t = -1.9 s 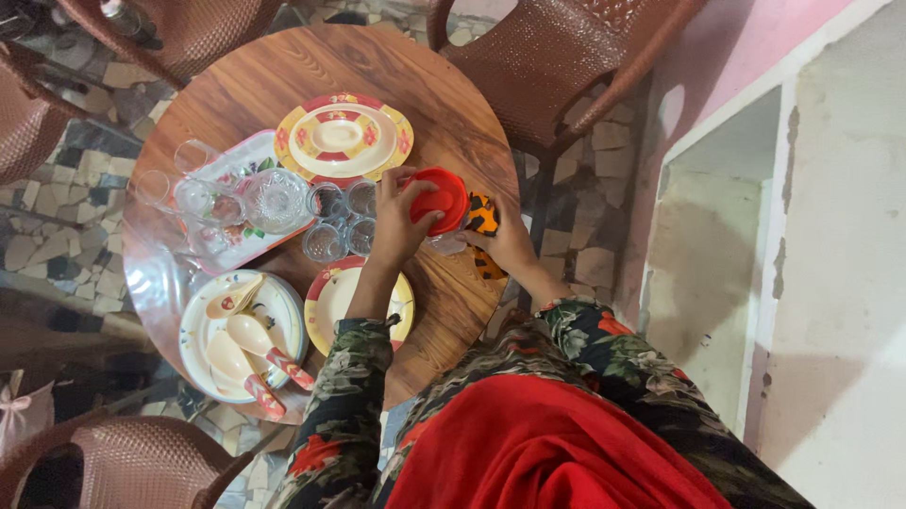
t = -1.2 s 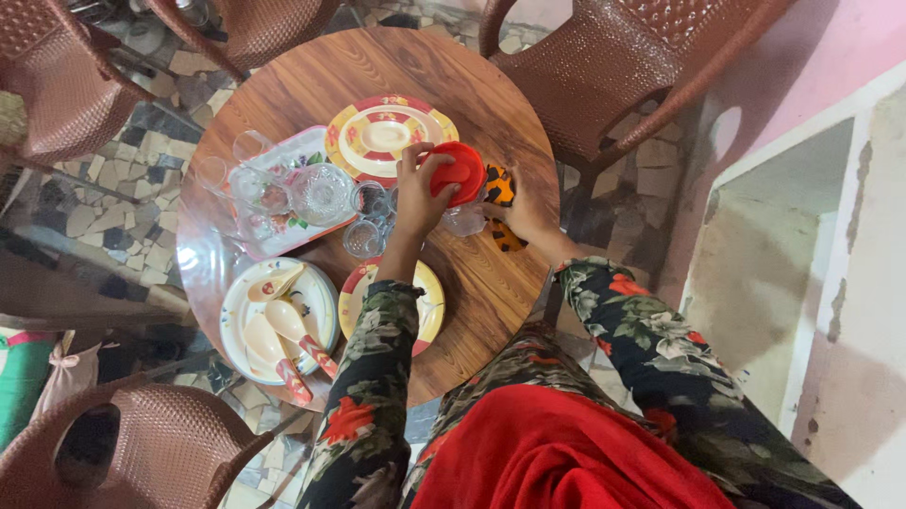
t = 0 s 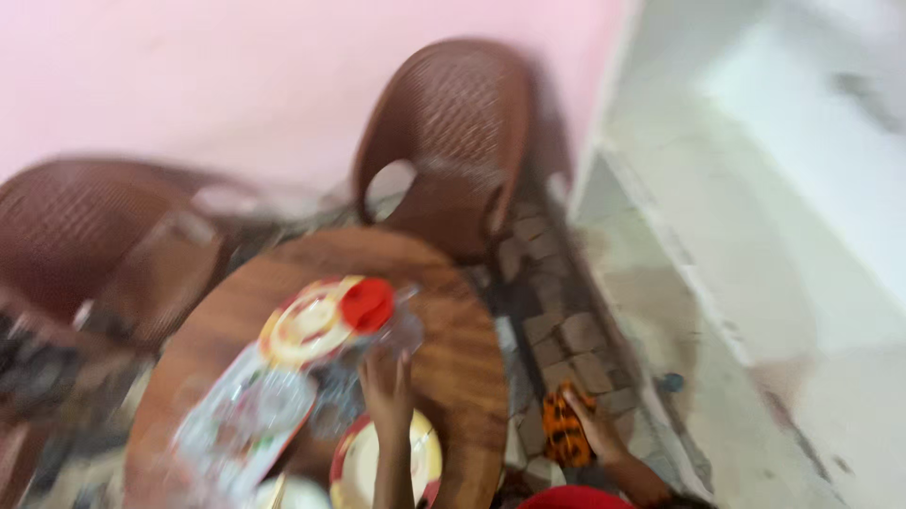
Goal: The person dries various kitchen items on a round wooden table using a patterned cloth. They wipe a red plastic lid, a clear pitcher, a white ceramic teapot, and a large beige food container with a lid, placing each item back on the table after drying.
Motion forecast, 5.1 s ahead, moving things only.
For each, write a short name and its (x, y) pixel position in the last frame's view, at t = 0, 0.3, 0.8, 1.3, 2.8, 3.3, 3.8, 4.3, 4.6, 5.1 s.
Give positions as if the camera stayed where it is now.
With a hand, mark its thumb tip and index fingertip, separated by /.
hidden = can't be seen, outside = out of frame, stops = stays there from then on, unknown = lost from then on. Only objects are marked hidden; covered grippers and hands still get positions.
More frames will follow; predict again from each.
orange and black patterned cloth: (566, 427) (624, 434) outside hidden hidden hidden hidden hidden hidden outside
left hand: (406, 358)/(390, 352) (549, 352)/(539, 340) outside unknown
right hand: (569, 393)/(563, 406) (623, 394)/(618, 405) outside unknown

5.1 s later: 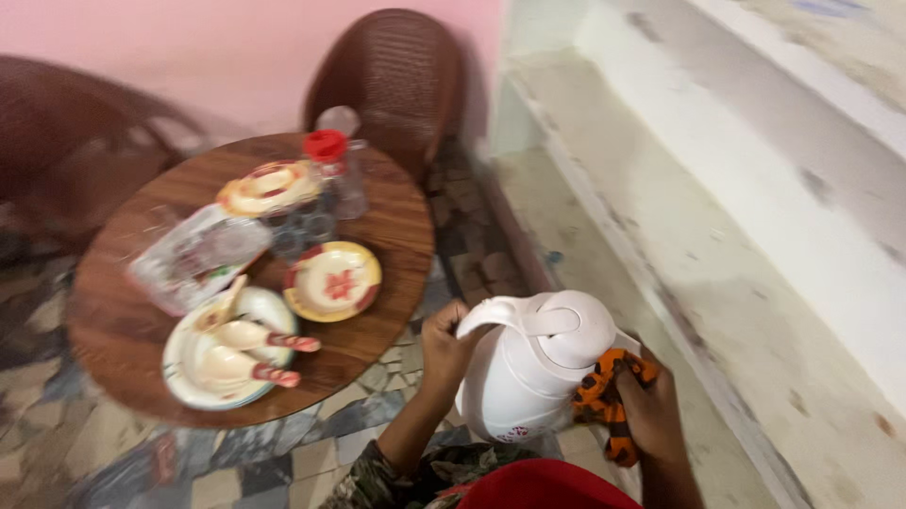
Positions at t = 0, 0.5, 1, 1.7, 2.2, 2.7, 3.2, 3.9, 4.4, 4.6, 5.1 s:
orange and black patterned cloth: (609, 397) (482, 302) (452, 207) (434, 193) (440, 200) (437, 204) (438, 197) (437, 192) (442, 196) (441, 199) (449, 164)
white thermos teapot with red print: (521, 379) (429, 314) (421, 226) (413, 203) (415, 219) (416, 220) (417, 212) (401, 196) (420, 207) (417, 209) (399, 183)
white thermos lid: (569, 328) (440, 270) (414, 177) (403, 166) (408, 166) (407, 166) (407, 165) (400, 171) (411, 167) (409, 165) (386, 144)
left hand: (494, 320)/(477, 333) (395, 280)/(385, 274) (417, 196)/(395, 191) (413, 182)/(394, 177) (417, 182)/(394, 151) (420, 156)/(393, 164) (419, 173)/(399, 153) (428, 173)/(390, 164) (420, 184)/(417, 155) (425, 176)/(397, 158) (391, 142)/(372, 139)
right hand: (622, 374)/(614, 339) (483, 263)/(476, 267) (448, 186)/(445, 191) (426, 173)/(425, 178) (431, 177)/(429, 180) (430, 181)/(429, 181) (430, 176)/(430, 177) (427, 173)/(427, 174) (428, 174)/(428, 175) (428, 175)/(426, 176) (440, 147)/(437, 138)

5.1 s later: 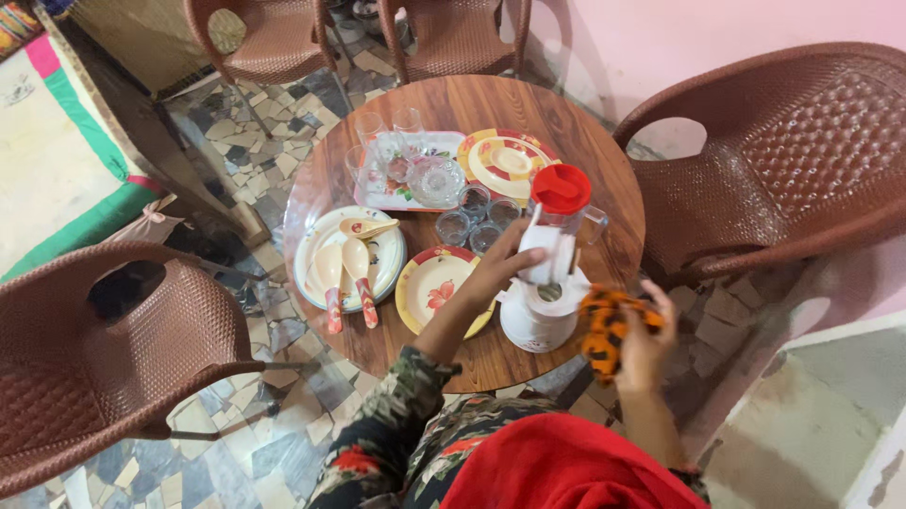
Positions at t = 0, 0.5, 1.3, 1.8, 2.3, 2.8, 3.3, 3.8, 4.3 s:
orange and black patterned cloth: (606, 329) (448, 299) (387, 380) (386, 321) (424, 322) (435, 311) (520, 276) (529, 282) (471, 257)
white thermos lid: (545, 253) (453, 312) (325, 321) (360, 322) (384, 359) (407, 310) (435, 290) (484, 305) (473, 317)
left hand: (544, 263)/(546, 227) (445, 276)/(476, 270) (339, 337)/(331, 282) (377, 339)/(357, 303) (360, 367)/(385, 329) (403, 306)/(416, 283) (420, 280)/(438, 262) (490, 303)/(485, 248) (475, 305)/(472, 275)
right hand: (619, 303)/(633, 288) (450, 299)/(448, 285) (406, 303)/(389, 300) (380, 307)/(388, 280) (421, 294)/(424, 295) (441, 286)/(435, 274) (523, 279)/(499, 247) (534, 264)/(544, 238) (476, 266)/(471, 247)

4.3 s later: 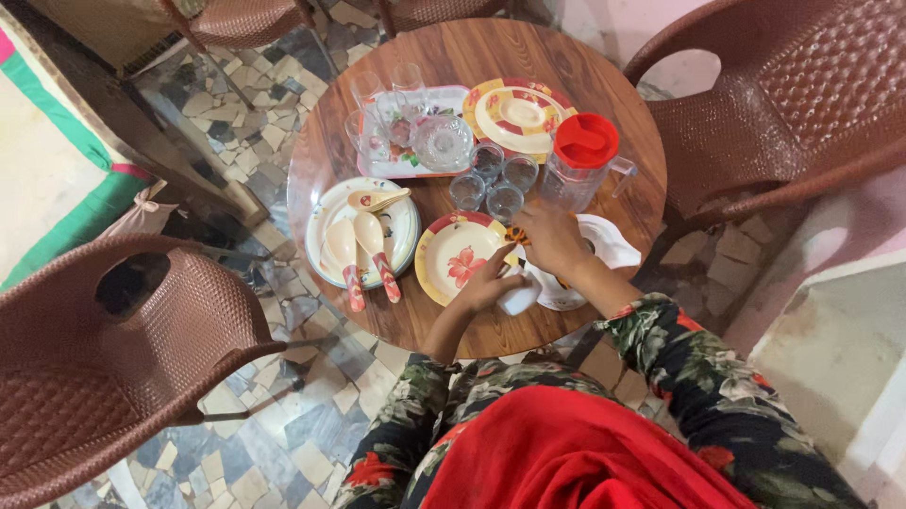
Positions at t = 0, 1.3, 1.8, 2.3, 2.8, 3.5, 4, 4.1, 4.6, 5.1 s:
orange and black patterned cloth: (518, 233) (646, 249) (711, 297) (672, 286) (660, 278) (547, 253) (537, 246) (535, 245) (541, 242) (539, 237)
white thermos lid: (518, 293) (574, 221) (616, 244) (623, 243) (618, 246) (630, 236) (604, 245) (608, 248) (604, 237) (602, 236)
left hand: (522, 281)/(512, 249) (566, 240)/(559, 198) (635, 268)/(602, 227) (637, 270)/(614, 220) (612, 273)/(614, 213) (547, 237)/(546, 222) (558, 254)/(545, 220) (559, 255)/(544, 219) (570, 248)/(552, 226) (568, 243)/(550, 225)
right hand: (525, 241)/(518, 223) (625, 259)/(646, 238) (702, 291)/(708, 277) (657, 269)/(662, 265) (642, 262)/(639, 257) (650, 210)/(629, 183) (618, 261)/(584, 225) (620, 255)/(586, 228) (584, 253)/(614, 214) (624, 253)/(580, 223)

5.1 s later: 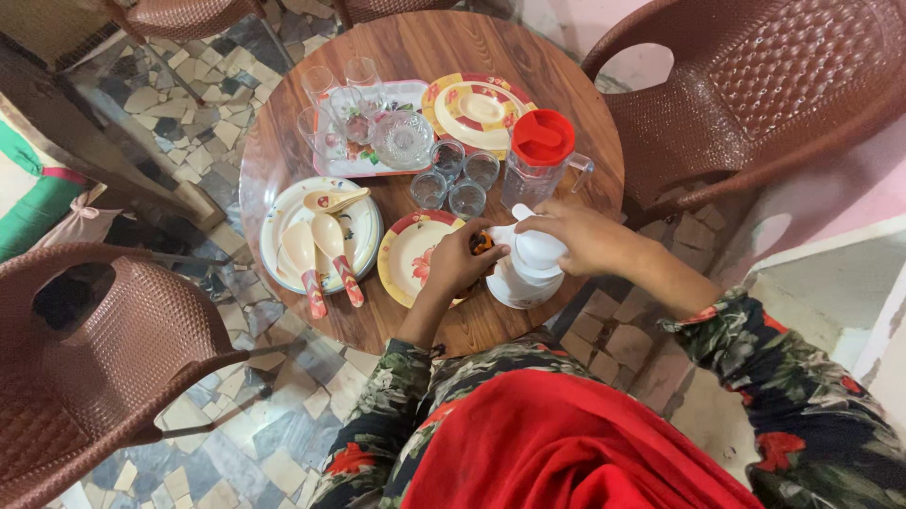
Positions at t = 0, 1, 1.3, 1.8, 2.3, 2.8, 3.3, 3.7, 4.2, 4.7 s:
right hand: (563, 260)/(519, 230) (572, 246)/(528, 213) (558, 258)/(530, 212) (541, 257)/(547, 206) (557, 255)/(529, 210) (545, 259)/(549, 220) (555, 254)/(548, 228) (568, 258)/(528, 230) (548, 262)/(529, 221) (555, 265)/(532, 227)

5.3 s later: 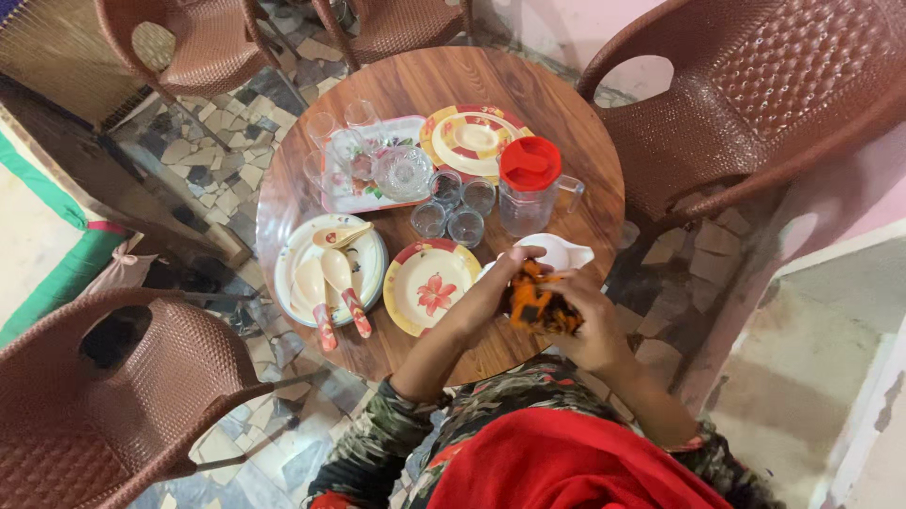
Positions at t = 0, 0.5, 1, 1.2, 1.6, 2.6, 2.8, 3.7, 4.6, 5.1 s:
orange and black patterned cloth: (539, 301) (576, 249) (582, 258) (590, 256) (588, 265) (554, 306) (554, 285) (566, 262) (556, 284) (528, 254)
white thermos teapot with red print: (549, 264) (538, 286) (540, 280) (540, 278) (541, 282) (524, 295) (523, 294) (546, 288) (550, 296) (550, 301)
white thermos lid: (545, 252) (532, 258) (536, 254) (533, 253) (534, 243) (518, 273) (518, 272) (536, 263) (548, 275) (548, 285)
left hand: (520, 260)/(534, 255) (522, 297)/(500, 261) (516, 285)/(502, 257) (516, 287)/(501, 258) (530, 278)/(519, 275) (479, 278)/(490, 287) (483, 273)/(490, 286) (565, 280)/(510, 234) (573, 301)/(544, 251) (562, 316)/(545, 256)
right hand: (544, 327)/(542, 284) (573, 261)/(568, 222) (574, 252)/(574, 246) (591, 248)/(583, 240) (596, 254)/(578, 246) (559, 265)/(544, 268) (555, 249)/(541, 255) (578, 246)/(551, 251) (557, 261)/(539, 268) (551, 266)/(534, 266)

